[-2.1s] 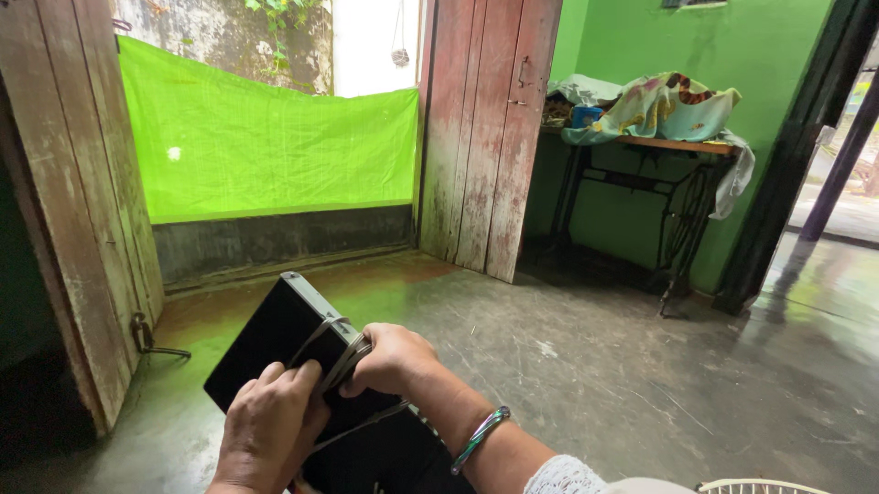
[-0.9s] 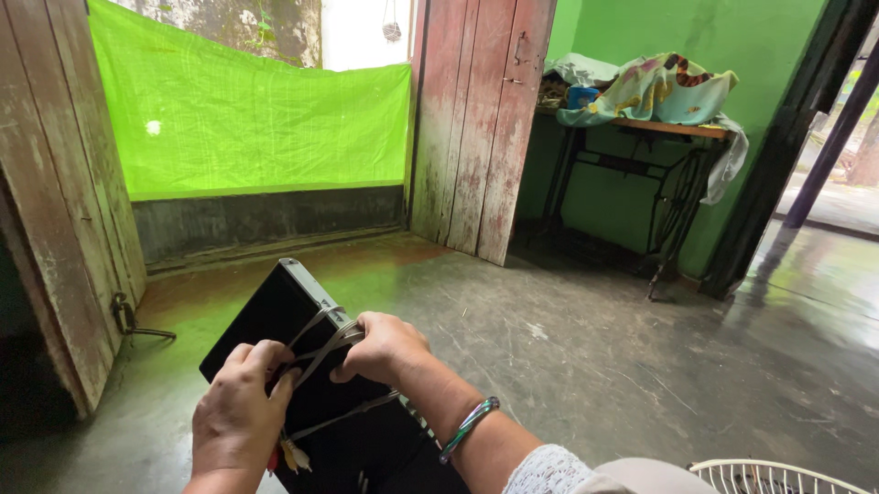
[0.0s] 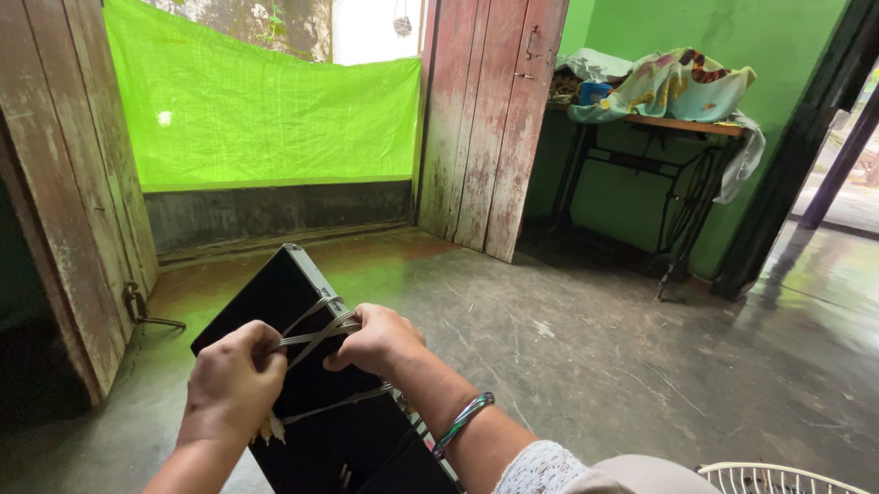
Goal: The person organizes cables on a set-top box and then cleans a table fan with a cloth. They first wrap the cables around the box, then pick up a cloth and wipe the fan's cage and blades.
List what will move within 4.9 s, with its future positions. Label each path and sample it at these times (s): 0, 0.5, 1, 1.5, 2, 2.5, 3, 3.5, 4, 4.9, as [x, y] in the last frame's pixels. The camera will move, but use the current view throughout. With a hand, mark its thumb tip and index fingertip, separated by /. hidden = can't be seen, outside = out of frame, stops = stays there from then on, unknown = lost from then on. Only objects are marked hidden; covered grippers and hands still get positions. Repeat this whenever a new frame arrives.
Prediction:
black DVD player: [324, 384] [313, 393] [315, 394] [338, 387] [311, 376] [331, 388] [316, 380] [277, 380] [243, 403] [152, 435]
grey AV cable with coloured plugs: [310, 339] [313, 340] [319, 344] [317, 339] [302, 320] [305, 336] [299, 346] [268, 344] [238, 350] [160, 353]
left hand: [277, 355]/[277, 351] [295, 352]/[287, 345] [297, 347]/[298, 338] [292, 376]/[284, 377] [258, 348]/[271, 350] [258, 386]/[264, 409] [223, 427]/[227, 420] [178, 392]/[176, 421] [114, 374]/[157, 398] [28, 371]/[80, 406]
right hand: [329, 368]/[349, 336] [323, 373]/[345, 340] [330, 373]/[351, 340] [347, 365]/[369, 335] [330, 352]/[348, 327] [338, 361]/[359, 337] [336, 351]/[357, 331] [317, 344]/[330, 326] [300, 355]/[303, 354] [233, 369]/[230, 375]

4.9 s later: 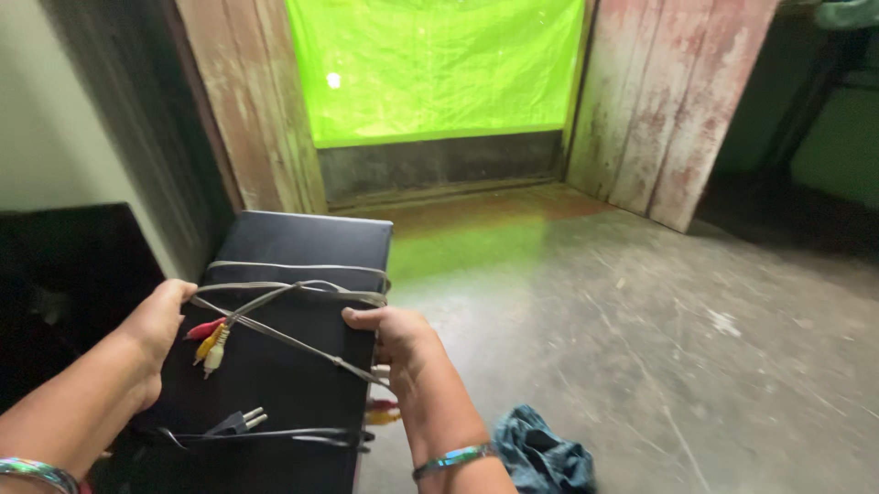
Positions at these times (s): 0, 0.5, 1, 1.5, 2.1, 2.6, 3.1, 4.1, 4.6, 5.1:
black DVD player: [275, 360] [109, 368] [39, 372] outside outside outside outside outside outside outside
grey AV cable with coloured plugs: [286, 288] [143, 287] [52, 308] outside outside outside outside outside outside outside
left hand: [192, 287]/[225, 323] [47, 263]/[81, 312] outside outside outside outside outside outside outside outside
right hand: [343, 314]/[342, 318] [247, 315]/[244, 315] [171, 337]/[187, 331] [89, 403]/[108, 394] outside outside outside outside outside outside

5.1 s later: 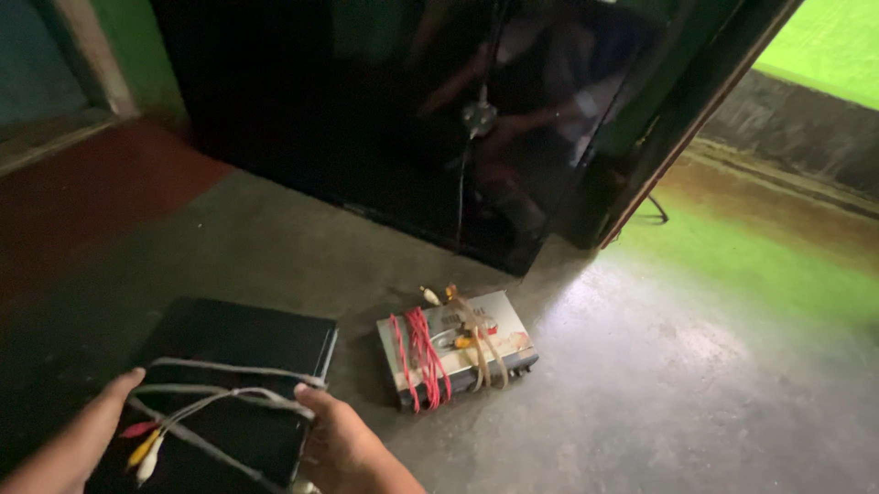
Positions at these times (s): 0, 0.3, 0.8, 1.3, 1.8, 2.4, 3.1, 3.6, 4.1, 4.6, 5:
black DVD player: [222, 409] [273, 359] stops
grey AV cable with coloured plugs: [227, 392] [255, 367] stops
silver set-top box wrapped in red wire: [456, 349] [456, 349] [456, 349] [439, 348] [431, 345] [424, 351] [369, 342] [253, 358] [214, 378] [214, 382] [216, 372]
left hand: [135, 376]/[106, 397] [238, 316]/[197, 303] [377, 300]/[343, 301] [379, 307]/[358, 314] [374, 307]/[362, 319] [367, 303]/[362, 335] [307, 280]/[315, 312] [167, 293]/[180, 315] [134, 315]/[154, 349] [180, 320]/[137, 302] [255, 316]/[225, 278]
right hand: [304, 389]/[282, 405] [376, 407]/[370, 406] [486, 382]/[507, 385] [498, 336]/[520, 346] [481, 328]/[496, 331] [481, 331]/[478, 343] [451, 340]/[447, 344] [342, 362]/[352, 361] [295, 397]/[321, 387] [296, 394]/[314, 396] [314, 394]/[344, 394]

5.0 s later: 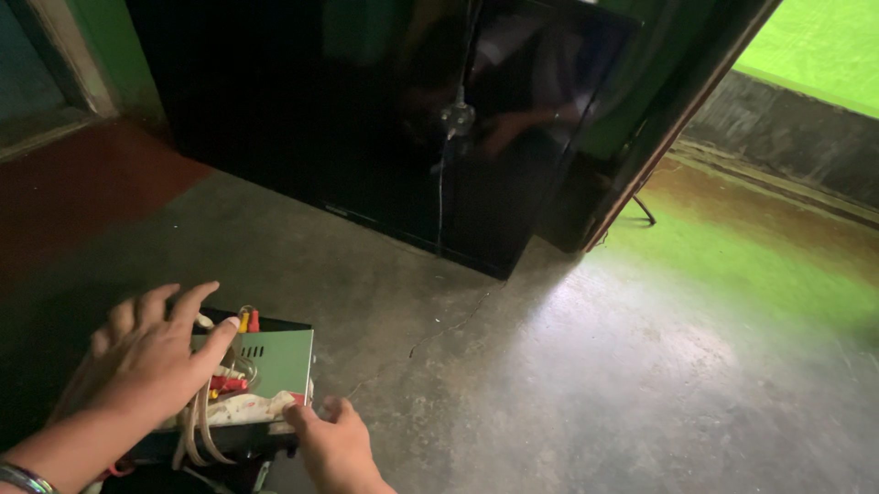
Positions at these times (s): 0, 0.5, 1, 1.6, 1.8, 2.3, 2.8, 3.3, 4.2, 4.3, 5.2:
left hand: [232, 325]/[201, 285] [310, 324]/[294, 280] [446, 350]/[449, 311] [516, 400]/[524, 363] [542, 416]/[551, 375] [725, 463]/[742, 399] outside unknown
right hand: [294, 407]/[327, 407] [333, 384]/[342, 382] [442, 355]/[430, 364] [517, 373]/[500, 377] [548, 382]/[535, 383] [703, 412]/[671, 408] outside unknown

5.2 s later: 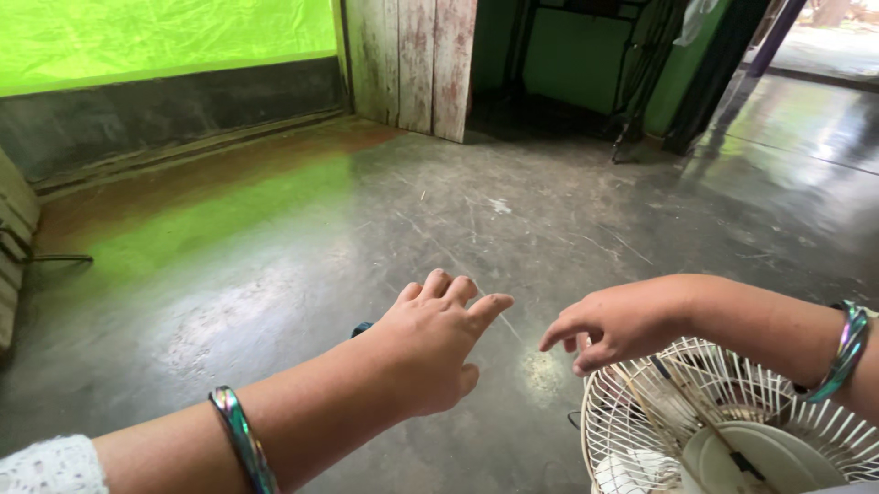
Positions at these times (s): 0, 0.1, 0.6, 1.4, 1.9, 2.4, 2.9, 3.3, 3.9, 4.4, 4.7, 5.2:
white caged table fan: [735, 439] [735, 439] [735, 439] [735, 439] [735, 439] [735, 439] [735, 439] [735, 439] [735, 439] [735, 439] [735, 439] [790, 452]
left hand: [462, 376]/[504, 296] [478, 373]/[516, 298] [481, 320]/[481, 237] [487, 337]/[484, 303] [526, 329]/[529, 284] [526, 359]/[525, 324] [612, 361]/[573, 313] [637, 371]/[616, 334] [598, 328]/[597, 309] [682, 288]/[684, 281] [742, 304]/[742, 292] [756, 315]/[724, 311]
right hand: [577, 370]/[543, 347] [577, 367]/[540, 344] [489, 301]/[481, 276] [492, 323]/[500, 313] [530, 296]/[531, 281] [505, 385]/[537, 359] [512, 371]/[517, 345] [519, 380]/[522, 359] [522, 380]/[521, 366] [706, 311]/[695, 304] [753, 331]/[773, 301] [802, 320]/[835, 329]

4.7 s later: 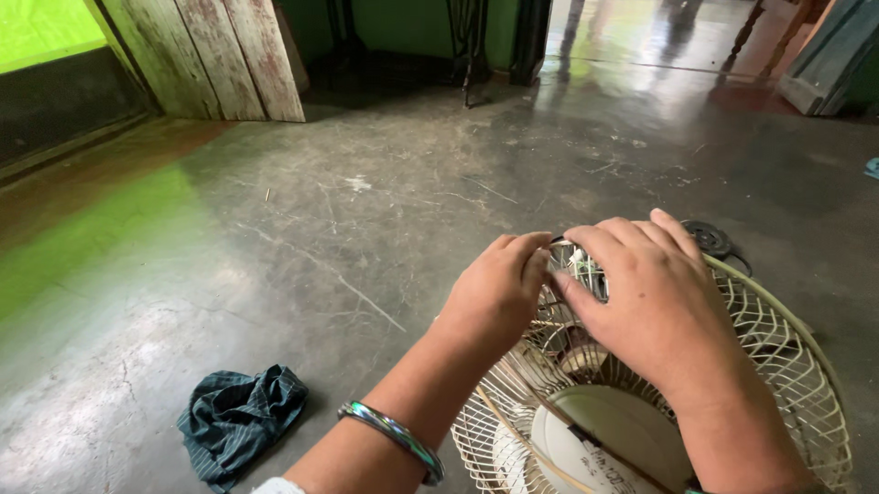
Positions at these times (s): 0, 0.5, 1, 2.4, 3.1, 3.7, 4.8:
white caged table fan: [639, 391] [620, 396] [619, 395] [194, 403] outside outside outside
left hand: [541, 252]/[545, 235] [560, 258]/[538, 258] [530, 268]/[531, 264] outside outside outside outside
right hand: [559, 280]/[574, 236] [600, 255]/[635, 252] [603, 258]/[625, 266] [31, 257]/[88, 245] outside outside outside

